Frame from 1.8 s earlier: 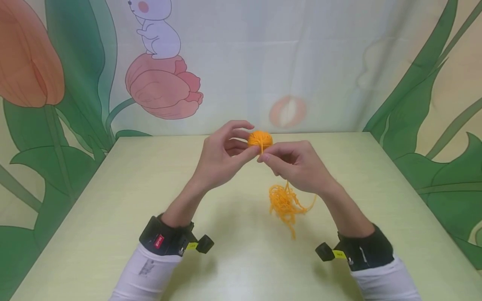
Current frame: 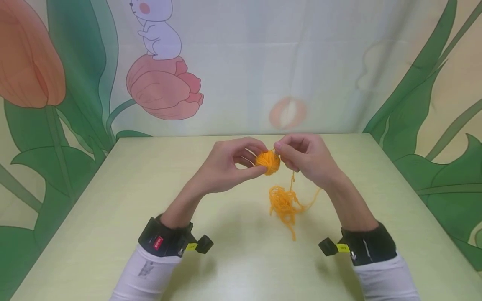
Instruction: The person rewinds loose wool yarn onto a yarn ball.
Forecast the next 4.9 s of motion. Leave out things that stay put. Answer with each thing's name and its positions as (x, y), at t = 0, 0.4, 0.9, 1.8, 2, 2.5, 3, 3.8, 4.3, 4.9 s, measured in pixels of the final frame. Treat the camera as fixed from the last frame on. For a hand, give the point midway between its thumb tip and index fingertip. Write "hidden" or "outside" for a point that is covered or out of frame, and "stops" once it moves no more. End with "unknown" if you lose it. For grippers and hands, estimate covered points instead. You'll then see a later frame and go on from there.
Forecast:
orange yarn ball: (268, 162) (261, 147) (259, 136) (270, 158) (272, 164) (270, 164) (262, 146) (261, 139) (268, 154) (267, 165)
left hand: (258, 161) (252, 147) (248, 139) (257, 156) (260, 161) (260, 162) (253, 147) (249, 141) (256, 152) (257, 164)
right hand: (267, 153) (261, 158) (255, 165) (265, 160) (267, 156) (271, 153) (265, 158) (255, 165) (263, 158) (267, 150)

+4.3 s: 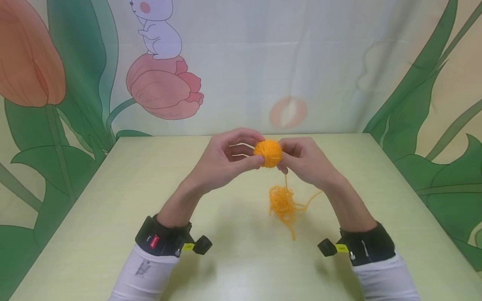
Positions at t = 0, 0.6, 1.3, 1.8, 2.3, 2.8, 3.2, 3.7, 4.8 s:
orange yarn ball: (268, 154) (267, 165) (258, 141) (262, 141) (270, 168) (266, 163) (260, 149) (254, 136) (270, 162)
loose tangle of orange yarn: (282, 202) (278, 202) (274, 206) (273, 210) (275, 213) stops
left hand: (256, 152) (257, 164) (249, 143) (249, 143) (258, 164) (257, 161) (252, 150) (245, 139) (257, 160)
right hand: (263, 158) (267, 150) (256, 162) (256, 165) (267, 155) (267, 152) (264, 149) (255, 159) (264, 160)

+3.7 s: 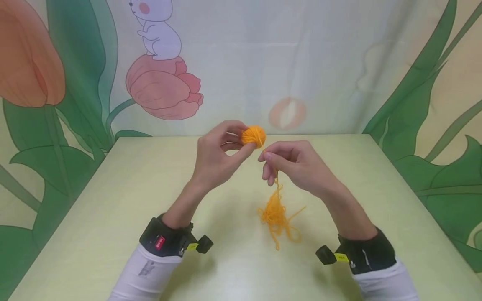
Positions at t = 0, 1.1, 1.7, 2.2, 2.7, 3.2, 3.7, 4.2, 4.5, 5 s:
orange yarn ball: (254, 137) (269, 163) (267, 168) (259, 151) (255, 138) (260, 144) (269, 170) (265, 170) (260, 159) (255, 138)
left hand: (245, 140) (256, 161) (257, 167) (250, 151) (244, 140) (247, 145) (256, 167) (255, 168) (252, 159) (245, 141)
right hand: (254, 160) (263, 160) (269, 156) (262, 159) (255, 165) (257, 165) (265, 161) (266, 160) (262, 163) (255, 169)

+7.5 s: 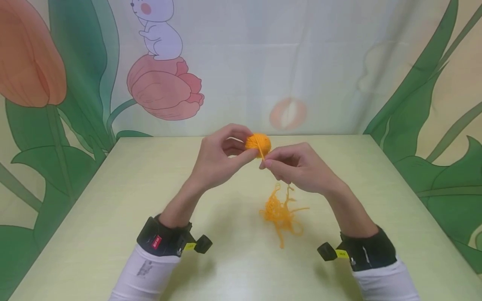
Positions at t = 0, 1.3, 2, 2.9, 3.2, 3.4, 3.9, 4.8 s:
orange yarn ball: (258, 145) (270, 178) (261, 149) (268, 157) (272, 172) (272, 175) (266, 168) (259, 142)
left hand: (248, 146) (258, 176) (251, 150) (254, 156) (259, 169) (260, 173) (256, 166) (246, 143)
right hand: (258, 167) (268, 161) (259, 167) (263, 162) (266, 159) (268, 158) (265, 162) (259, 167)

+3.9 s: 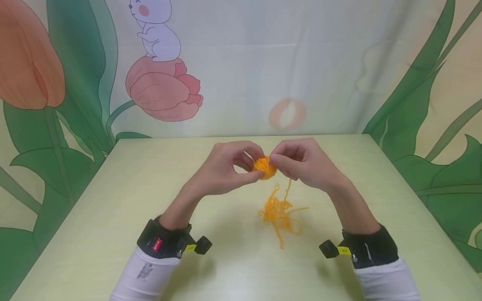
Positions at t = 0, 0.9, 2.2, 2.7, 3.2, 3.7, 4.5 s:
orange yarn ball: (265, 168) (257, 142) (263, 166) (260, 152) (261, 151) (258, 140) (270, 179)
left hand: (255, 167) (245, 143) (256, 164) (253, 152) (254, 151) (247, 141) (260, 175)

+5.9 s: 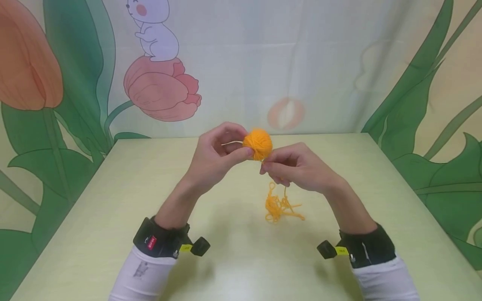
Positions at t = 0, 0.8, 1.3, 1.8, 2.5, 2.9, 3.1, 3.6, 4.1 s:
orange yarn ball: (258, 145) (268, 175) (259, 160) (250, 138) (260, 155) (266, 176) (264, 177) (260, 161) (255, 139)
left hand: (244, 147) (257, 173) (251, 161) (241, 141) (247, 154) (254, 172) (254, 173) (251, 160) (245, 141)
right hand: (258, 169) (265, 161) (261, 159) (257, 165) (258, 163) (261, 162) (262, 162) (263, 159) (260, 162)

